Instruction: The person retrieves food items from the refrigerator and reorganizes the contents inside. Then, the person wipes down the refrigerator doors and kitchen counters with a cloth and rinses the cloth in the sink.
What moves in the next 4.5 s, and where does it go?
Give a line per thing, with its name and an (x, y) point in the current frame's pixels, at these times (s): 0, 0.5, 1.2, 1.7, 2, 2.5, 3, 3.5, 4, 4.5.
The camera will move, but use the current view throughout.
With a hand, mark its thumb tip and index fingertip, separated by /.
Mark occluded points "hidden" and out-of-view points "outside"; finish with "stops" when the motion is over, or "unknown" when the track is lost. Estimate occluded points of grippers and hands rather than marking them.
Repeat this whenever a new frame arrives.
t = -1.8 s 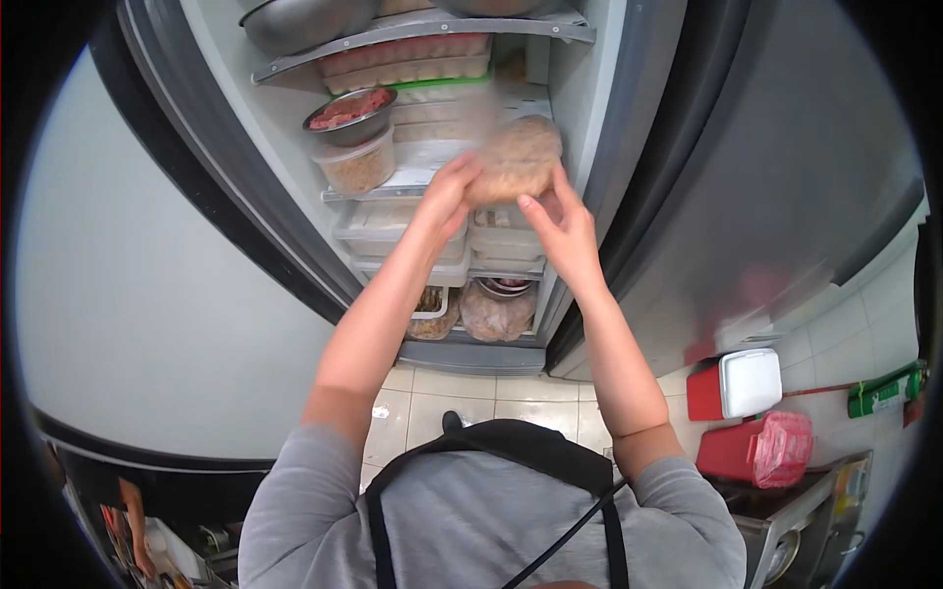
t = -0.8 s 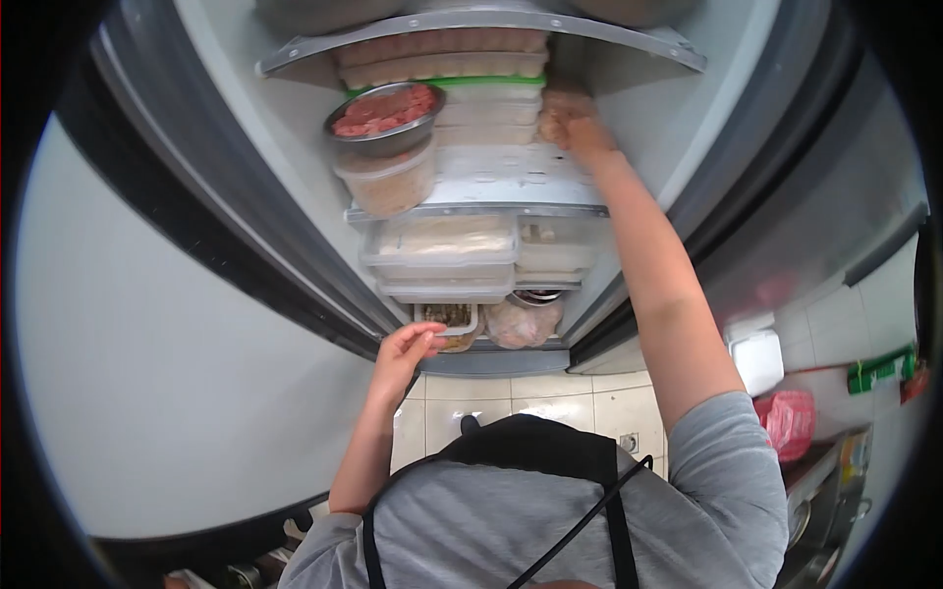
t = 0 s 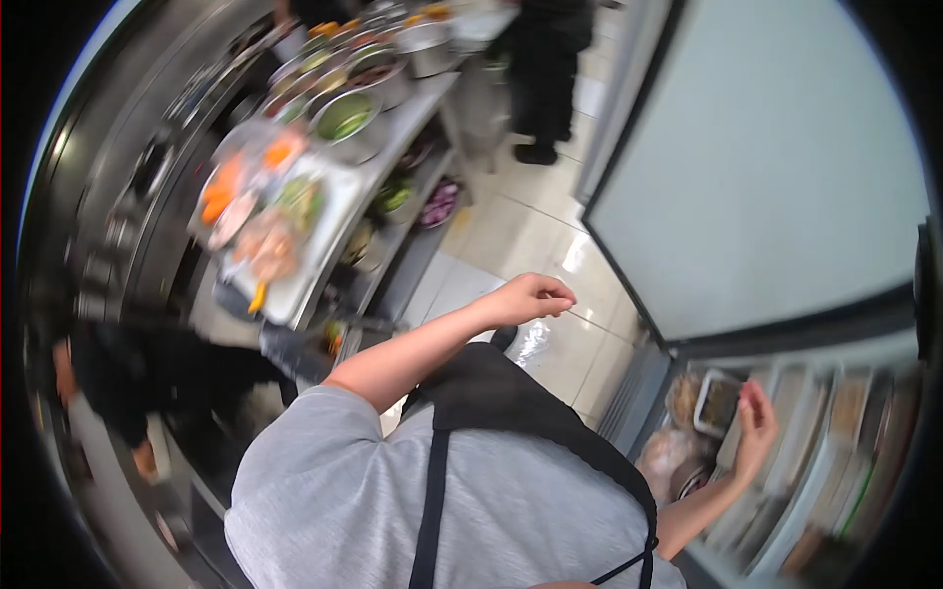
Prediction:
clear bag of orange chicken pieces: (270, 244) (270, 244) (266, 244) (318, 195) (487, 212) (693, 452) (805, 564) (820, 567) (815, 572) (823, 558)
left hand: (569, 300)/(572, 299) (334, 237)/(345, 234) (248, 251)/(244, 259) (274, 177)/(264, 179) (441, 188)/(460, 165) (700, 448)/(718, 428) (830, 558)/(837, 546) unknown
right hand: (746, 401)/(754, 383) (536, 276)/(534, 272) (400, 247)/(410, 242) (343, 194)/(350, 190) (485, 224)/(515, 198) (687, 491)/(706, 479) (661, 572)/(668, 562) (617, 559)/(617, 549) (635, 545)/(636, 540) (657, 458)/(663, 449)

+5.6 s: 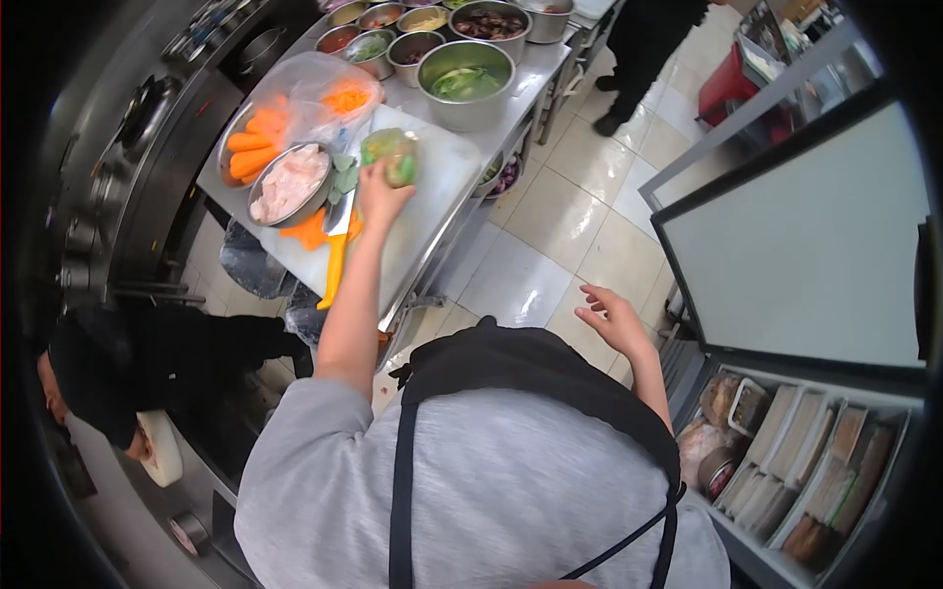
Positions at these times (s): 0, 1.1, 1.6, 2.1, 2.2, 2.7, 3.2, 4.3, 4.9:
clear bag of green and yellow food: (390, 156) (781, 516) (816, 550) (824, 549) stops
steel bowl of pale raw chicken: (290, 184) (290, 184) (290, 184) (290, 184) (290, 184) (290, 184) (290, 184) (330, 178) (684, 320)
left hand: (410, 188)/(389, 155) (749, 426)/(764, 423) (740, 397)/(745, 391) (740, 385)/(742, 378) (735, 383)/(738, 378) (677, 324)/(682, 311) (459, 258)/(455, 245) (296, 208)/(304, 199) (679, 314)/(685, 308)
right hand: (579, 309)/(585, 287) (781, 522)/(777, 535) (829, 549)/(820, 561) (828, 543)/(827, 551) (827, 539)/(827, 544) (817, 409)/(805, 424) (682, 285)/(687, 273) (653, 316)/(660, 298) (695, 422)/(725, 409)

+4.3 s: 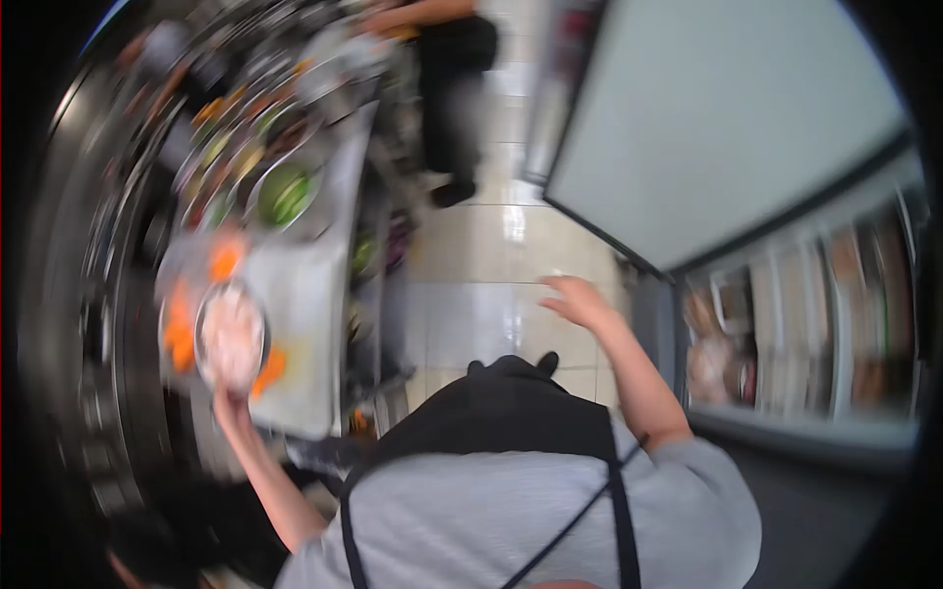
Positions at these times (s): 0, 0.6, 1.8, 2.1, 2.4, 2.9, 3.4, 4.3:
steel bowl of pale raw chicken: (233, 337) (587, 278) (850, 341) (849, 341) (840, 345) hidden hidden hidden
steel pot of pink sliced meat: (744, 378) (744, 378) (744, 378) (744, 378) (744, 378) (741, 381) (737, 372) (598, 428)
left hand: (223, 372)/(226, 361) (560, 284)/(567, 273) (832, 295)/(835, 295) (764, 291)/(767, 290) (718, 309)/(707, 314) (648, 276)/(639, 279) (671, 300)/(664, 302) (722, 286)/(717, 289)
right hand: (542, 300)/(543, 278) (641, 374)/(669, 342) (857, 364)/(862, 374) (861, 373)/(862, 378) (768, 387)/(762, 382) (739, 376)/(740, 379) (717, 377)/(725, 387) (581, 426)/(584, 437)

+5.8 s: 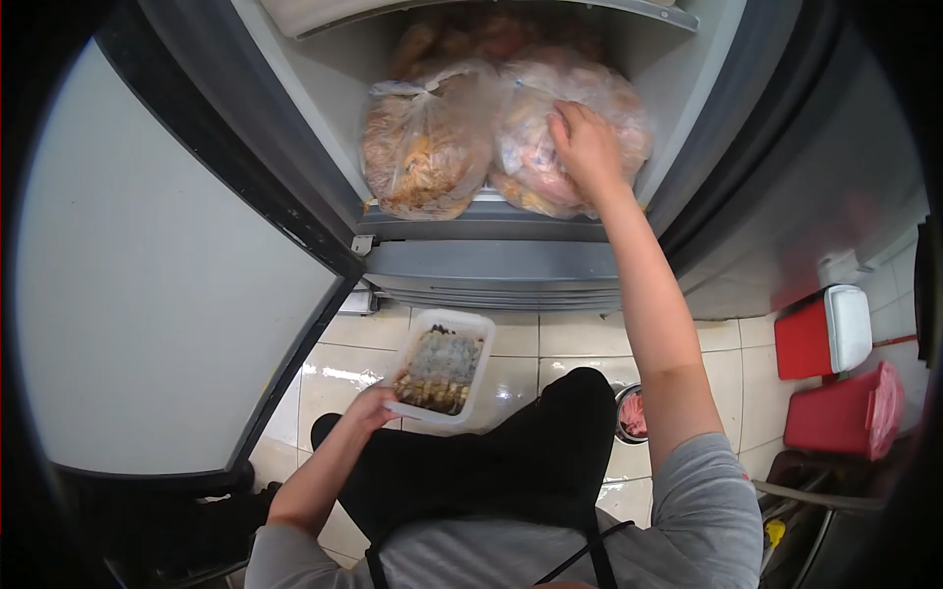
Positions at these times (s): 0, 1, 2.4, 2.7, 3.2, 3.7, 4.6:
white plastic tray of shrimp: (441, 367) (467, 384) stops
large knotted bag of brown food: (427, 147) (427, 147) (387, 361) (377, 416) (377, 409) (404, 351) (404, 351)
large clear bag of raw chicken: (567, 135) (560, 135) (555, 144) (549, 144) (547, 139) (560, 132) (572, 131)
left hand: (393, 396)/(406, 368) (493, 326)/(492, 323) (306, 325)/(299, 314) (327, 402)/(327, 399) (362, 412)/(357, 408) (460, 132)/(460, 106) (440, 41)/(412, 41)
right hand: (554, 117)/(561, 102) (533, 123)/(555, 96) (537, 125)/(561, 99) (534, 126)/(557, 97) (533, 124)/(556, 96) (540, 122)/(562, 98) (547, 118)/(567, 98)

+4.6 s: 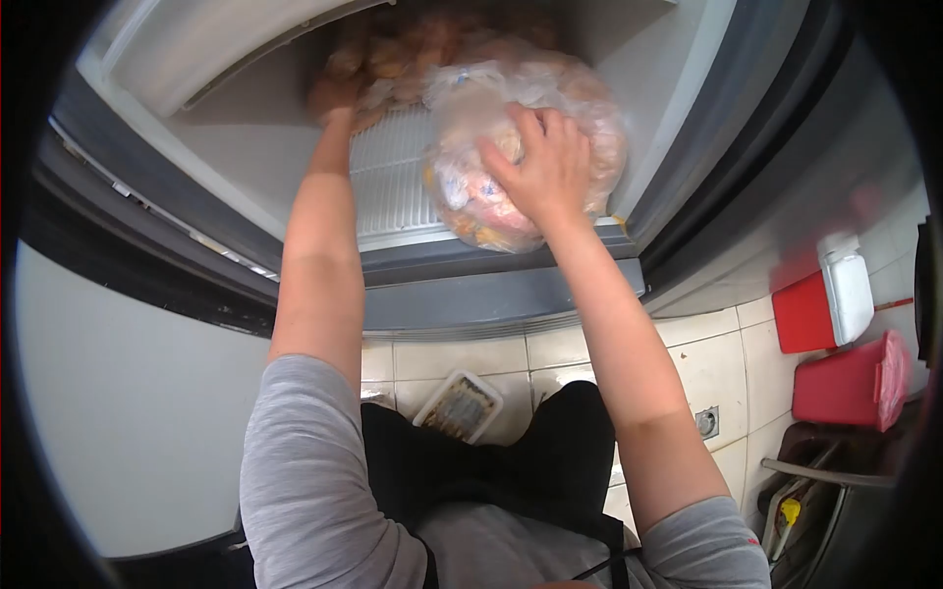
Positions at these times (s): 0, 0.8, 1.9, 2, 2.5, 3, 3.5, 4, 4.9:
large knotted bag of brown food: (376, 398) (376, 398) (376, 398) (376, 398) (376, 398) (376, 398) (376, 398) (376, 398) (374, 443)
large clear bag of raw chicken: (523, 152) (513, 148) (514, 148) (514, 149) (518, 151) (522, 154) (517, 160) (528, 192) (516, 162)
flat rectangular packet of tan food: (343, 66) (318, 234) (352, 214) stops
small packet of yellowish food: (331, 136) (331, 136) (351, 105) (351, 108) (358, 70) hidden hidden hidden hidden
left hand: (365, 56)/(336, 61) (303, 246)/(289, 212) (376, 109)/(355, 94) (353, 104)/(344, 96) (403, 94)/(408, 76) (395, 84)/(394, 88) (368, 153)/(350, 125) (364, 252)/(351, 227) (353, 445)/(351, 450)

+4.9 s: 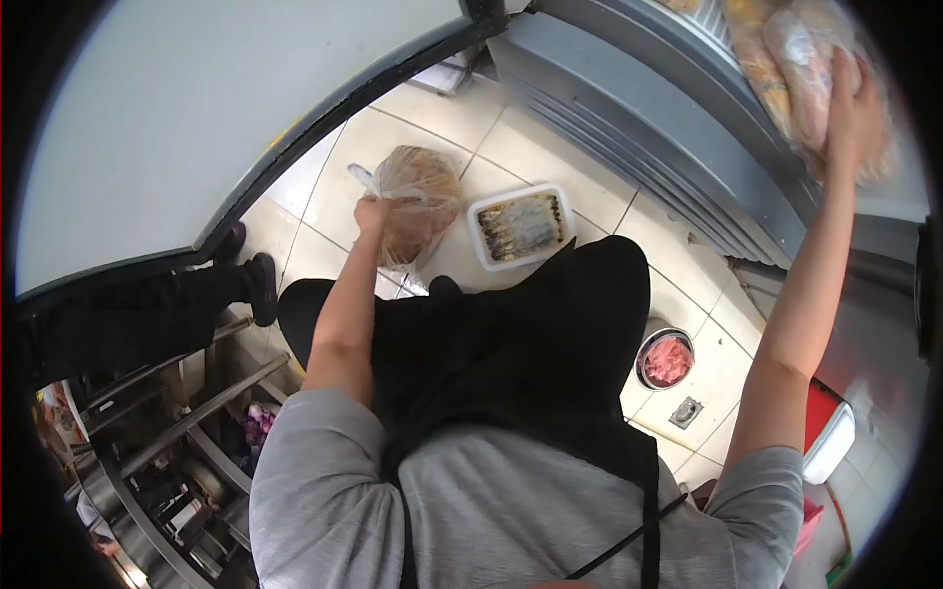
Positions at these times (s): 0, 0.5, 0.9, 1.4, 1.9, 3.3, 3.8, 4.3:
large knotted bag of brown food: (414, 206) (454, 218) (637, 162) outside outside outside outside outside
large clear bag of raw chicken: (810, 81) (826, 85) (826, 85) (826, 85) (829, 86) hidden (808, 81) (808, 81)
left hand: (392, 197)/(384, 201) (391, 188)/(394, 184) unknown

